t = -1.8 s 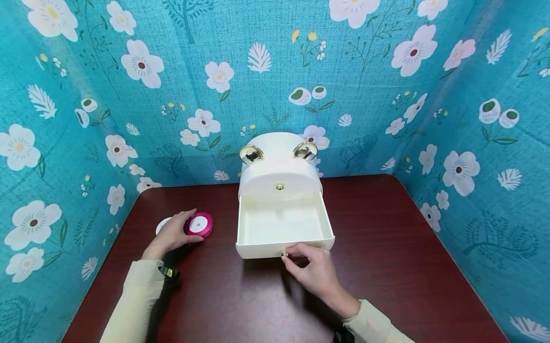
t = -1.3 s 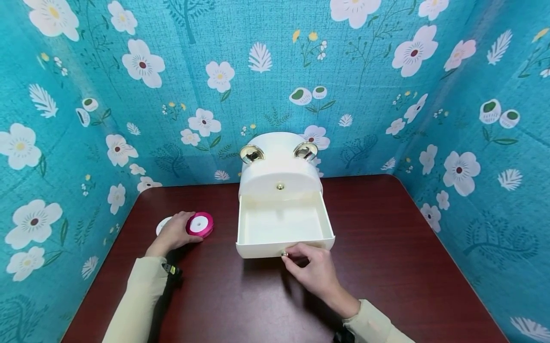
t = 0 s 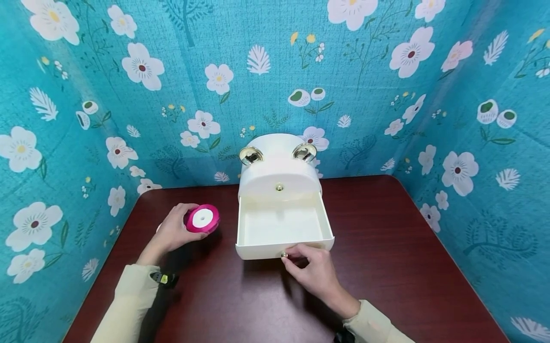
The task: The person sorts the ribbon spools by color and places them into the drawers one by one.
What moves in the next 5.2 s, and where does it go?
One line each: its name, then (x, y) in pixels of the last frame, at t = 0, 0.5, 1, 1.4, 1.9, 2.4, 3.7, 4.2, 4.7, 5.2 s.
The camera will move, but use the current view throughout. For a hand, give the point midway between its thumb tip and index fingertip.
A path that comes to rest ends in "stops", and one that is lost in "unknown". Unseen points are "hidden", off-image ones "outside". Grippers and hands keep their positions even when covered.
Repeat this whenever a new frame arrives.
pink ribbon spool: (203, 219) (209, 213) (219, 210) (230, 207) (242, 208) (259, 212) (272, 222) (271, 223) (269, 224) (269, 219)
left hand: (204, 221) (211, 216) (221, 213) (231, 211) (246, 212) (265, 216) (281, 228) stops

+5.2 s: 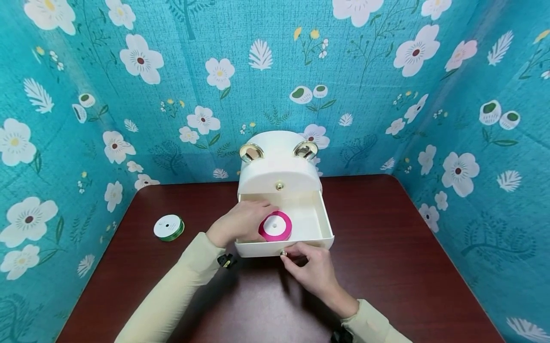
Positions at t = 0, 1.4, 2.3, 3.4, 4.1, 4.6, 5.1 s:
cream rectangular middle drawer: (284, 233) (285, 233) (284, 231) (281, 217) (281, 211) stops
left hand: (278, 228) (253, 158) stops
right hand: (288, 256) (289, 256) (288, 252) (285, 232) (284, 222) (283, 218) (283, 214)

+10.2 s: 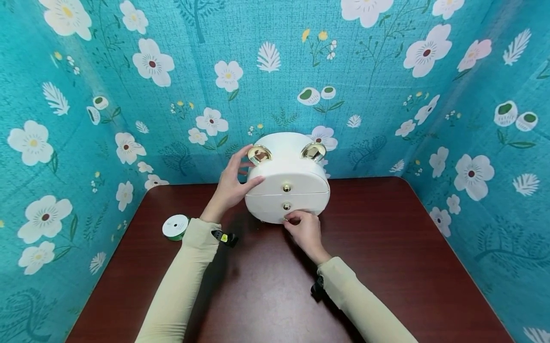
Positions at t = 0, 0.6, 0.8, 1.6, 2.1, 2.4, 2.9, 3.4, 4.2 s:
cream curved bottom drawer: (286, 218) (286, 219) (286, 221) (287, 226) (288, 229) (288, 231) stops
right hand: (289, 220) (288, 222) (289, 224) (290, 236) (291, 241) (291, 244) (291, 249) stops

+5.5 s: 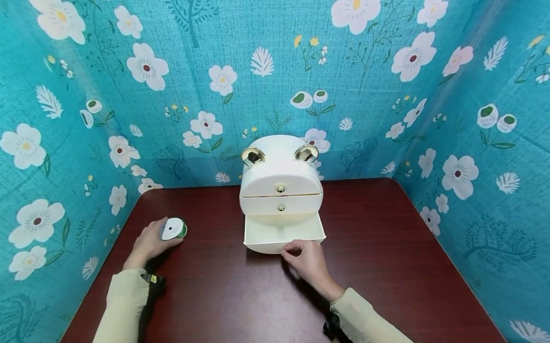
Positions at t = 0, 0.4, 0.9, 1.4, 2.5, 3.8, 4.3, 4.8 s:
green ribbon spool: (174, 230) (175, 229) (175, 228) (177, 224) (218, 221) (243, 225) stops
left hand: (177, 229) (177, 231) (178, 228) (183, 224) (225, 222) (249, 225) stops

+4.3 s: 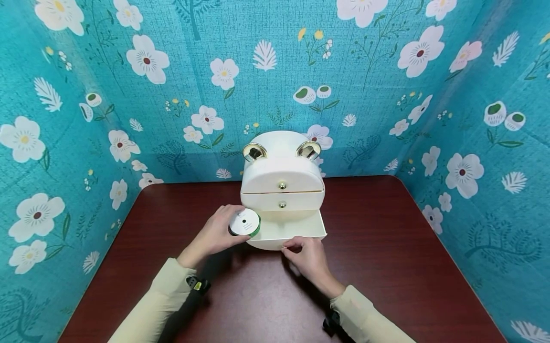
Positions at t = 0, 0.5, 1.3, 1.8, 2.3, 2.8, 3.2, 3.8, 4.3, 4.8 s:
green ribbon spool: (245, 223) (245, 222) (253, 222) (289, 224) stops
left hand: (251, 224) (253, 223) (254, 224) (255, 220) (250, 207) (248, 182) (257, 173) stops
right hand: (287, 249) (287, 249) (287, 249) (287, 249) (287, 249) (287, 249) (287, 249) (288, 246) (287, 240) (286, 235)

